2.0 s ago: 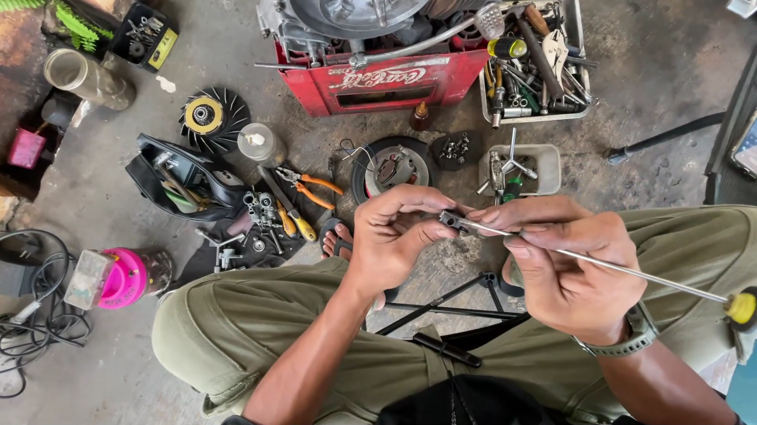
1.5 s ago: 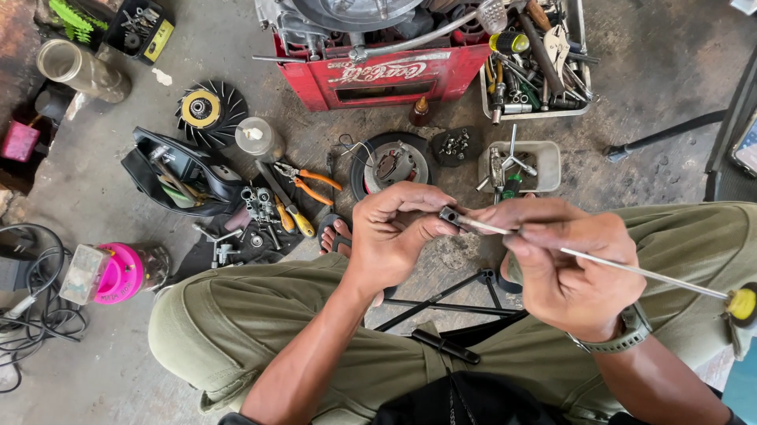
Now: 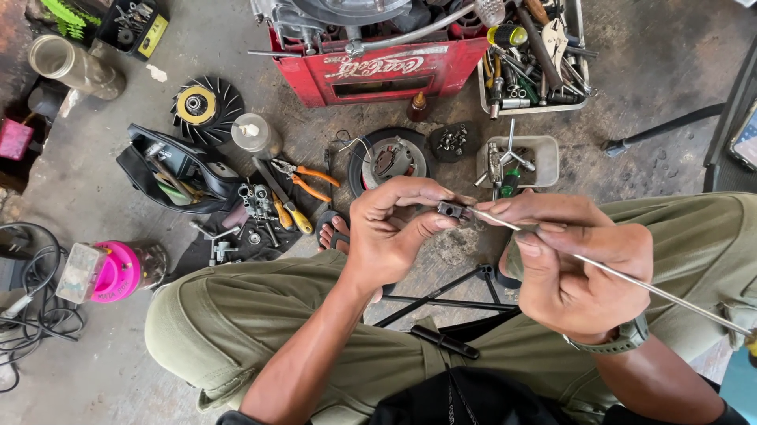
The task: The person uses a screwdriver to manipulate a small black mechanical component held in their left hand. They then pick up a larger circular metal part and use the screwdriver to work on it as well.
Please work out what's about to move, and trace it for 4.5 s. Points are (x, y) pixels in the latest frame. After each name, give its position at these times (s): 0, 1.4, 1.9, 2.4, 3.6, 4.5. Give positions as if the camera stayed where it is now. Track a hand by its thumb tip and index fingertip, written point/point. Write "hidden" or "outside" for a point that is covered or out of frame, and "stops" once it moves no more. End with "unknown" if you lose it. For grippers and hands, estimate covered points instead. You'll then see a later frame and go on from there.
long screwdriver with black and yellow handle: (674, 300) (673, 282) (660, 264) (664, 242) (653, 211) (648, 210)
right hand: (534, 239)/(548, 230) (525, 229)/(544, 219) (513, 228)/(533, 220) (516, 218)/(513, 223) (516, 206)/(544, 200) (513, 205)/(534, 196)

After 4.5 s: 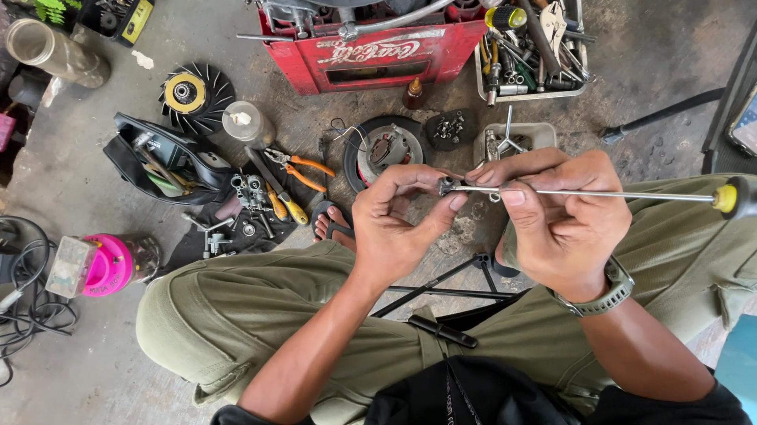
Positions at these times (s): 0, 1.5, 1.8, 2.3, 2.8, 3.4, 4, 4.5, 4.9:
long screwdriver with black and yellow handle: (656, 196) (678, 204) (675, 264) (645, 285) (624, 149) (667, 119) (679, 145) (716, 231) (716, 245)
small black metal component: (447, 185) (459, 199) (455, 198) (453, 195) (440, 174) (444, 175) (464, 193) (474, 208) (476, 211)
left hand: (457, 200)/(441, 180) (467, 212)/(452, 191) (460, 209)/(450, 190) (462, 206)/(446, 193) (449, 185)/(432, 176) (449, 186)/(440, 167) (467, 202)/(464, 185) (473, 216)/(475, 196) (474, 217)/(477, 197)
right hand: (515, 192)/(537, 183) (546, 199)/(563, 189) (522, 226)/(553, 209) (501, 220)/(514, 229) (497, 160)/(522, 162) (541, 136)/(560, 141) (597, 159)/(578, 173) (574, 219)/(595, 213) (575, 223)/(594, 217)

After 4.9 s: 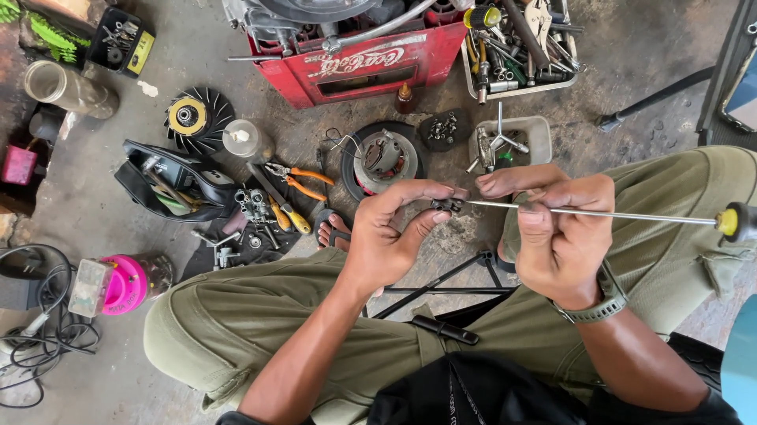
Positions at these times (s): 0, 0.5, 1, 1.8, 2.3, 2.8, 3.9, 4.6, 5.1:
long screwdriver with black and yellow handle: (660, 218) (649, 251) (602, 283) (625, 167) (621, 253) (627, 143) (629, 205) (606, 197) (600, 197)
small black metal component: (447, 205) (449, 208) (443, 210) (450, 220) (448, 214) (444, 210) (446, 216) (439, 220) (439, 219)
left hand: (446, 212)/(446, 192) (443, 215)/(446, 199) (447, 214)/(452, 198) (448, 216)/(460, 206) (438, 208)/(458, 196) (439, 217)/(458, 190) (432, 211)/(449, 198) stops
right hand: (530, 208)/(549, 201) (514, 232)/(529, 223) (478, 226)/(491, 227) (518, 210)/(523, 200) (486, 218)/(499, 221) (531, 194)/(536, 187) (514, 208)/(537, 203) (498, 206)/(512, 203) (488, 206)/(502, 203)

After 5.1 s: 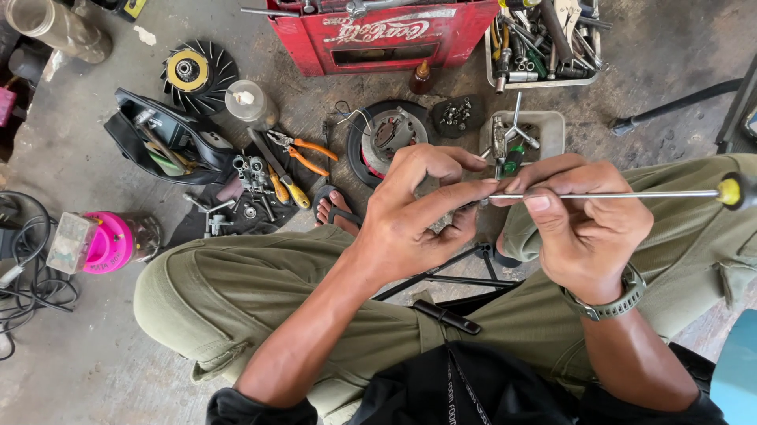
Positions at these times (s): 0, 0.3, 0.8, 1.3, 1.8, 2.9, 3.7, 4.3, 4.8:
long screwdriver with black and yellow handle: (665, 195) (663, 185) (668, 190) (688, 173) (660, 291) (662, 308) (669, 289) (673, 303) (664, 289)
right hand: (534, 194)/(547, 193) (530, 196)/(547, 189) (530, 199)/(538, 192) (584, 183)/(596, 179) (533, 222)/(552, 224) (530, 229)/(543, 225) (526, 226)/(536, 225) (534, 233)/(549, 230) (525, 220)/(525, 221)

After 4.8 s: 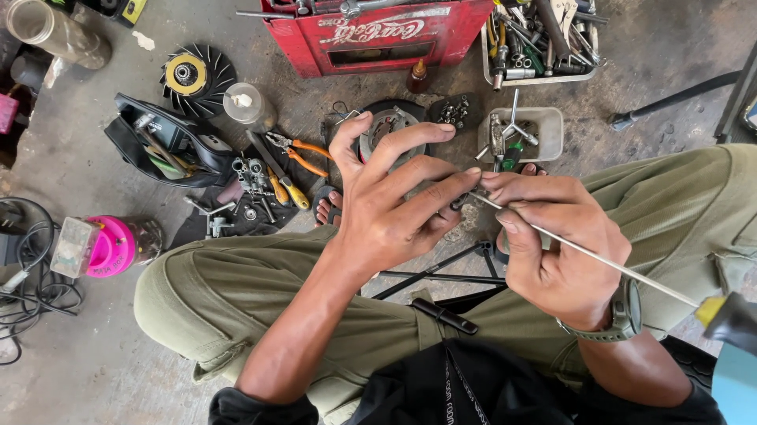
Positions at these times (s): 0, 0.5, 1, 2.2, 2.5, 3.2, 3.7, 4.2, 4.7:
long screwdriver with black and yellow handle: (651, 282) (665, 276) (689, 186) (694, 168) (660, 129) (640, 64) (583, 92) (674, 124) (724, 124)
small black metal component: (461, 199) (461, 201) (457, 192) (447, 174) (426, 145) hidden hidden (447, 156) hidden
left hand: (450, 184)/(478, 178) (450, 185)/(477, 178) (462, 190)/(473, 177) (465, 186)/(456, 161) (442, 152)/(444, 135) (405, 116)/(415, 114) (378, 97)/(425, 102) (451, 165)/(478, 144) (470, 178)/(438, 210)
right hand: (514, 216)/(515, 217) (520, 218)/(531, 213) (552, 196)/(571, 190) (571, 172)/(575, 169) (575, 132)/(561, 142) (550, 125)/(547, 138) (550, 150)/(531, 166) (560, 143)/(551, 152) (589, 129)/(602, 132)

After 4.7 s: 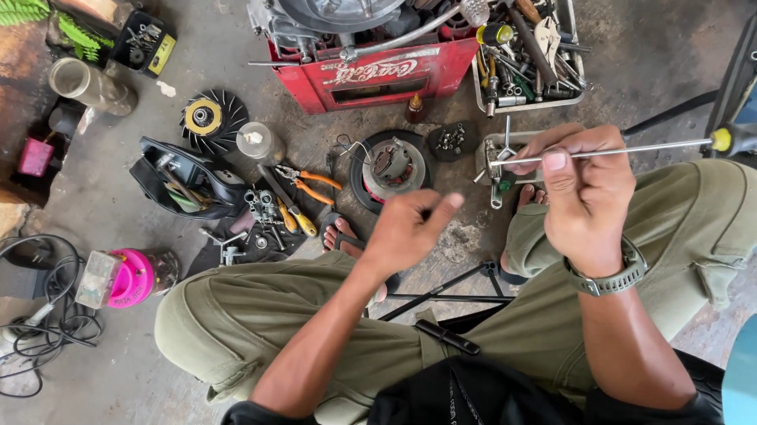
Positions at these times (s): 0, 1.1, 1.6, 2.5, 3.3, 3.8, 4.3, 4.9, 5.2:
long screwdriver with black and yellow handle: (665, 145) (663, 187) (647, 216) (624, 239) (510, 278) (544, 267) (569, 260) (570, 267) (586, 287)
small black metal component: hidden (461, 202) (465, 205) (448, 196) (463, 212) (473, 205) (477, 208) (472, 219) (447, 206)
left hand: (459, 201)/(432, 230) (459, 221)/(470, 179) (464, 227)/(470, 185) (438, 204)/(460, 180) (450, 205)/(444, 211) (433, 188)/(432, 210) (482, 229)/(472, 181) (477, 223)/(475, 195) (447, 216)/(442, 196)
right hand: (553, 154)/(566, 156) (545, 202)/(560, 197) (518, 215)/(534, 206) (522, 188)/(503, 167) (474, 206)/(464, 202) (486, 203)/(482, 195) (493, 200)/(486, 198) (490, 200)/(475, 208) (519, 216)/(491, 191)

